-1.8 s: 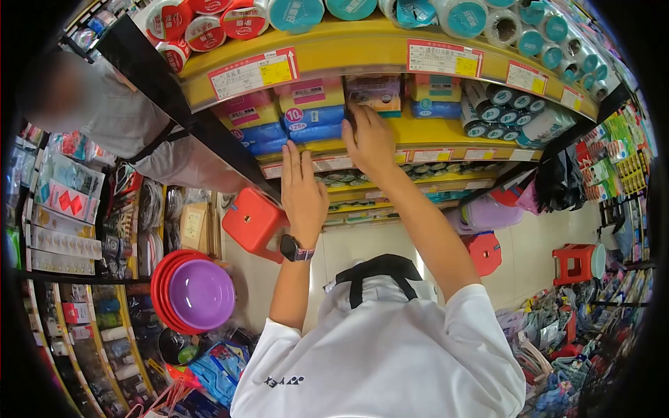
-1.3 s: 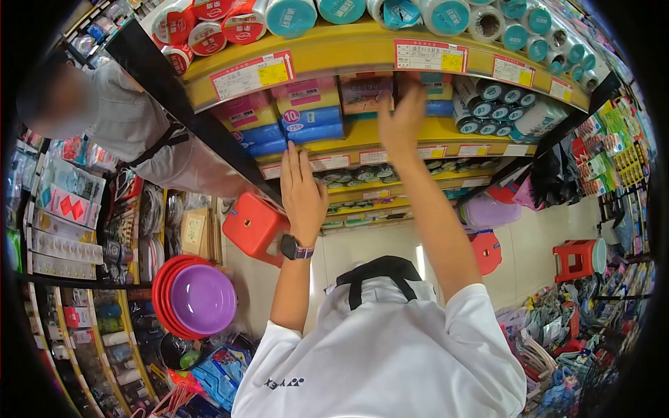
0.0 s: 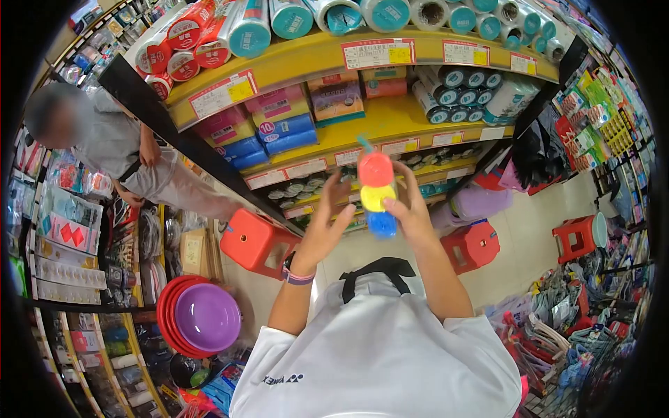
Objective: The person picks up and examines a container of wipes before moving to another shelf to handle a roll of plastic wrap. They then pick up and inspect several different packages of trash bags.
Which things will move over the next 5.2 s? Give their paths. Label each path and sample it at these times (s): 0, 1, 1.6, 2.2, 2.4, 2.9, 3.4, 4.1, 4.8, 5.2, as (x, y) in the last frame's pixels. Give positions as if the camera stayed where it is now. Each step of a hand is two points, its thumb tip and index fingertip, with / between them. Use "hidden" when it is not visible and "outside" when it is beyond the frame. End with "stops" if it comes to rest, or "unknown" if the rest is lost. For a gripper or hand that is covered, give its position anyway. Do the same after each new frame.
three-color trash bag pack with teal label: (377, 193) (350, 212) (404, 210) (387, 225) (394, 222) (493, 235) (503, 252) (483, 236) (421, 210) (397, 97)
left hand: (350, 207)/(338, 175) (294, 220)/(332, 186) (371, 215)/(383, 198) (340, 215)/(368, 197) (340, 211)/(370, 191) unknown
right hand: (386, 200)/(394, 162) (378, 252)/(390, 192) (430, 256)/(452, 211) (414, 266)/(430, 211) (426, 262)/(437, 201) (506, 270)/(515, 213) (532, 269)/(525, 236) (514, 241)/(507, 223) (453, 230)/(445, 217) (420, 123)/(421, 112)

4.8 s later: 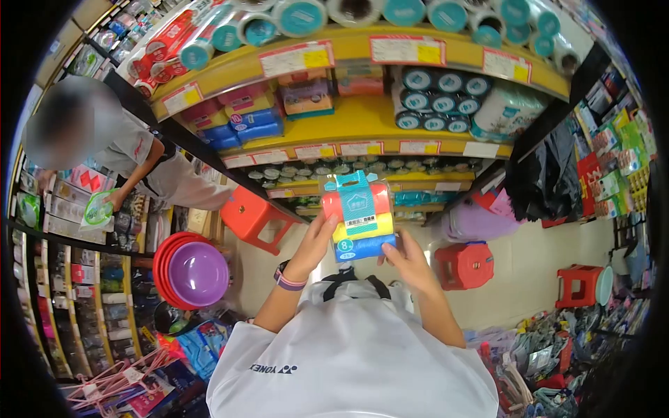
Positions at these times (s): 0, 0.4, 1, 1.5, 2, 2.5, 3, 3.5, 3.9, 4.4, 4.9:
three-color trash bag pack with teal label: (359, 216) (359, 97) (359, 97) (359, 97) (359, 97) (359, 97) (359, 97) (354, 89) (359, 94) (314, 234) (330, 233)
three-color trash bag pack with pink label: (253, 113) (253, 113) (251, 116) (277, 119) (339, 300) (337, 296) (268, 128) (262, 110) stops
left hand: (332, 215)/(341, 205) (278, 197)/(295, 190) (245, 209)/(258, 202) (253, 246)/(263, 234) (329, 283)/(334, 271) (311, 288)/(318, 273) (230, 258)/(247, 247) (239, 229)/(253, 224) (254, 226)/(269, 223) (295, 232)/(303, 221) (283, 240)/(298, 222)
right hand: (384, 246)/(383, 230) (370, 126)/(383, 115) (260, 124)/(278, 100) (287, 129)/(308, 110) (357, 324)/(366, 300) (358, 321)/(362, 297) (284, 160)/(292, 145) (322, 106)/(350, 85) (330, 115)/(371, 80) (313, 271)/(339, 241) (330, 263)/(346, 240)

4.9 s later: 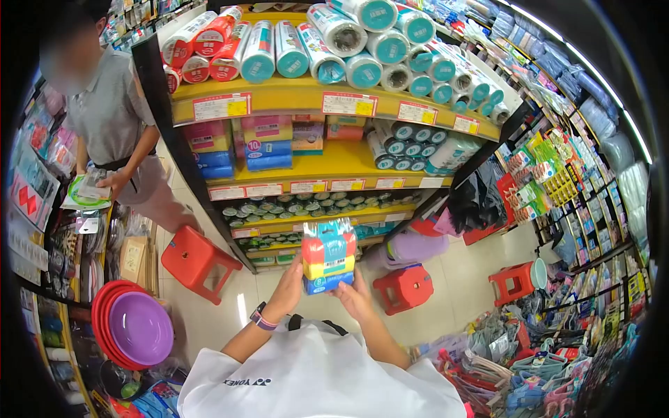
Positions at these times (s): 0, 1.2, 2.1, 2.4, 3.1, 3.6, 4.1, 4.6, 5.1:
three-color trash bag pack with teal label: (328, 258) (348, 138) stops
three-color trash bag pack with pink label: (268, 142) (269, 143) (309, 285) (304, 275) (261, 143) stops
white pack of black trash bag rolls: (417, 134) (417, 134) (417, 134) (417, 134) (417, 134) (413, 135) (403, 148) (327, 298) (366, 309)
left hand: (301, 265)/(308, 249) (270, 271)/(274, 263) (295, 275)/(297, 262) (281, 262)/(286, 251) (264, 268)/(273, 264) (276, 268)/(283, 264) (291, 269)/(300, 264) (319, 292)/(314, 281) (370, 324)/(350, 297)
right hand: (342, 281)/(344, 263) (274, 152)/(294, 135) (347, 293)/(347, 271) (321, 306)/(320, 277) (278, 166)/(293, 139) (390, 137)/(413, 123) (397, 179)/(414, 161) (366, 312)/(371, 296) (403, 311)/(387, 304)

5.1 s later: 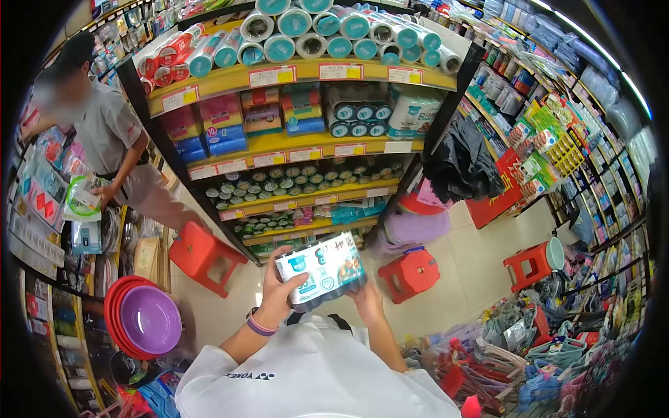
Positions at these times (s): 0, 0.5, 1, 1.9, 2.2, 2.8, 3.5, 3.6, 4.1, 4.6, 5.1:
three-color trash bag pack with pink label: (224, 124) (224, 124) (224, 124) (224, 124) (223, 129) (221, 132) (252, 264) (264, 286) (296, 278) (298, 270) (219, 126)
white pack of black trash bag rolls: (321, 271) (362, 253) (359, 105) (356, 97) stops
left hand: (306, 276)/(290, 249) (303, 264)/(302, 244) (245, 257)/(255, 251) (209, 237)/(220, 235) (198, 228)/(208, 226) (199, 233)/(209, 231) (234, 257)/(245, 250) (257, 281)/(261, 273) (269, 270)/(276, 263) (222, 286)/(231, 283) (207, 273)/(216, 270)
right hand: (365, 276)/(350, 270) (373, 274)/(374, 257) (367, 104)/(375, 109) (302, 96)/(308, 91) (231, 131)/(244, 125) (221, 125)/(238, 117) (281, 253)/(281, 242) (315, 272)/(315, 268) (313, 280)/(314, 268) (306, 268)/(313, 252) (238, 129)/(261, 109)

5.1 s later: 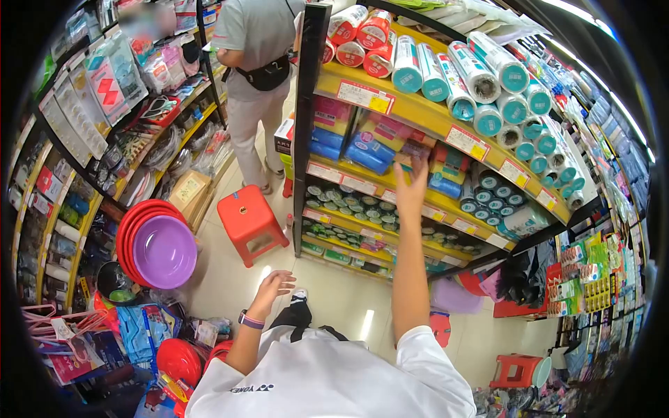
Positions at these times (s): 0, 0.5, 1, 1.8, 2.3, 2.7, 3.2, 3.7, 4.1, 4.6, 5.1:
white pack of black trash bag rolls: (501, 189) (501, 189) (501, 189) (309, 293) (350, 283) (380, 324) (479, 235) (500, 194) (504, 192) (491, 183) (491, 183)
left hand: (282, 276)/(291, 275) (298, 269)/(307, 269) (331, 258)/(338, 261) (310, 286)/(307, 283) (344, 280)/(343, 271) (358, 268)/(360, 267) (331, 255)/(339, 257) (325, 252)/(334, 255) (309, 245)/(318, 247) (287, 227)/(296, 231) (284, 229)/(293, 233)
right hand: (399, 163)/(425, 153) (399, 165)/(419, 151) (482, 186)/(499, 171) (385, 358)/(383, 360) (404, 330)/(402, 326) (396, 326)/(399, 318) (500, 240)/(496, 235) (497, 205)/(491, 203) (489, 188)/(495, 193) (391, 148)/(401, 145) (389, 151)/(392, 153)

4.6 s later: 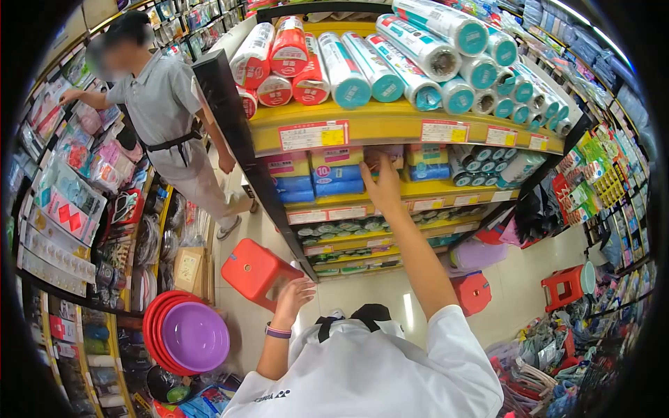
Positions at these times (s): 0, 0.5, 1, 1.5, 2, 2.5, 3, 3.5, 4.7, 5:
left hand: (296, 283)/(306, 281) (294, 284)/(304, 282) (305, 281)/(315, 278) (306, 281)/(316, 280) (308, 288)/(318, 287) (304, 294)/(314, 291) (302, 298)/(312, 296) (303, 298)/(314, 295) stops
right hand: (363, 165)/(371, 156) (361, 167)/(365, 168) (361, 175)/(363, 170) stops

